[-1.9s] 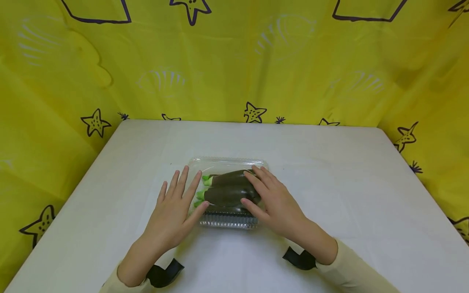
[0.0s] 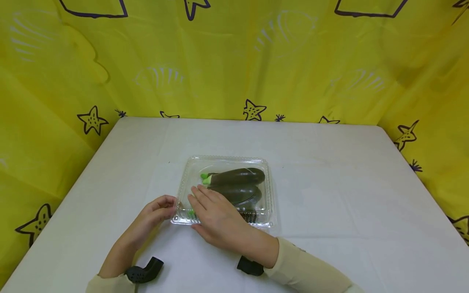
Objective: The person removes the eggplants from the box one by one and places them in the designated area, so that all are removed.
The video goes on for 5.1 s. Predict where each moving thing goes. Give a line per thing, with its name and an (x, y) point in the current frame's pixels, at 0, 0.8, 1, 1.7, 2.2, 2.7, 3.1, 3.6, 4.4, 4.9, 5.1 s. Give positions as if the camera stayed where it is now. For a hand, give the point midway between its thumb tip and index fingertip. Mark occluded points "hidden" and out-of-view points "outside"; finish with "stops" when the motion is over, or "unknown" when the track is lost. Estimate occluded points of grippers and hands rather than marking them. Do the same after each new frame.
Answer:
left hand: (180, 208) (178, 220) (178, 222) (180, 216) stops
right hand: (193, 212) (185, 209) (184, 208) (185, 205) (186, 200) (191, 207) (190, 207) (187, 205) (196, 207) (222, 210) (233, 212)

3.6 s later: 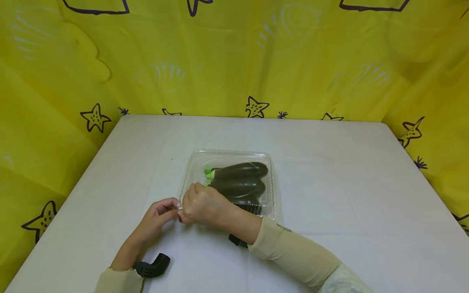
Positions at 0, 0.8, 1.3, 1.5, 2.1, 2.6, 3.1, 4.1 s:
clear plastic clamshell box: (229, 185) (231, 185) (231, 184) (231, 185) (230, 184) (230, 180) (230, 171) (231, 164)
right hand: (190, 202) (199, 205) (226, 208) (237, 209) (263, 204) (277, 174) (282, 123) (272, 113)

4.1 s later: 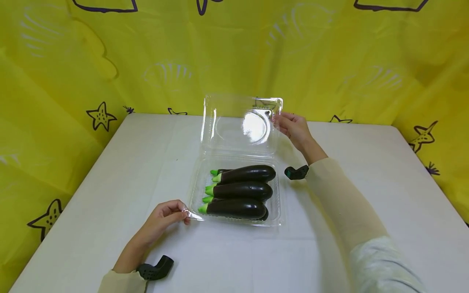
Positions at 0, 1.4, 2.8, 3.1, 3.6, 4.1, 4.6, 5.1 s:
right hand: (280, 115) (275, 131) (285, 133) (280, 138) (270, 149) (259, 165) (255, 172) (255, 169)

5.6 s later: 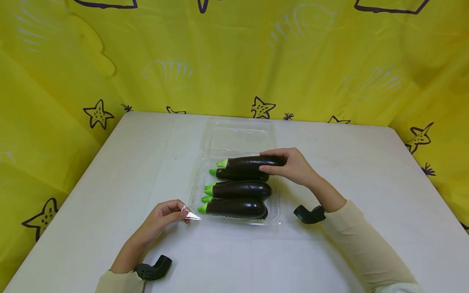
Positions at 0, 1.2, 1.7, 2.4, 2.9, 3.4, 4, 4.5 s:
dark purple eggplant: (254, 164) (284, 166) (304, 165) (311, 169) (303, 176) (296, 181) stops
right hand: (265, 163) (296, 166) (318, 166) (323, 170) (314, 177) (302, 185) stops

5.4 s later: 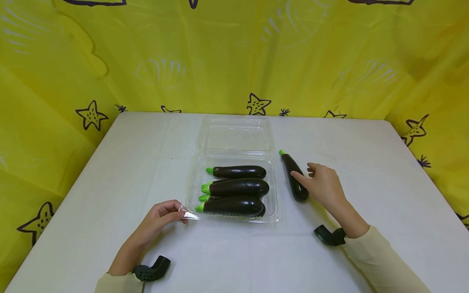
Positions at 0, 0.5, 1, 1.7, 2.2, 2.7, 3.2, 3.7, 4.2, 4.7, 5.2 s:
dark purple eggplant: (237, 187) (237, 187) (237, 187) (237, 187) (237, 187) (237, 187) (236, 188) (236, 187) (237, 181) (246, 172) (263, 167)
right hand: (305, 169) (300, 164) (279, 170) (260, 174) (249, 177) (244, 183) (241, 184) (241, 186) (243, 180) (255, 170) (272, 167)

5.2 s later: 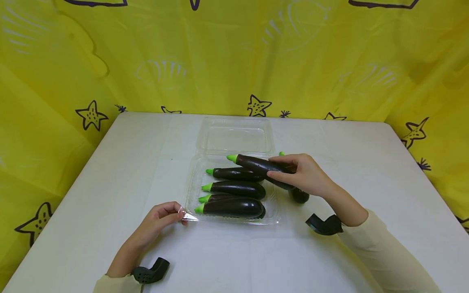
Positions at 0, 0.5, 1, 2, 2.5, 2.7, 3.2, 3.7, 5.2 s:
dark purple eggplant: (264, 168) (285, 167) (299, 166) (313, 172) (312, 175) stops
right hand: (272, 169) (295, 167) (309, 166) (321, 170) (319, 172) (319, 173) (317, 175) (316, 177) (315, 168)

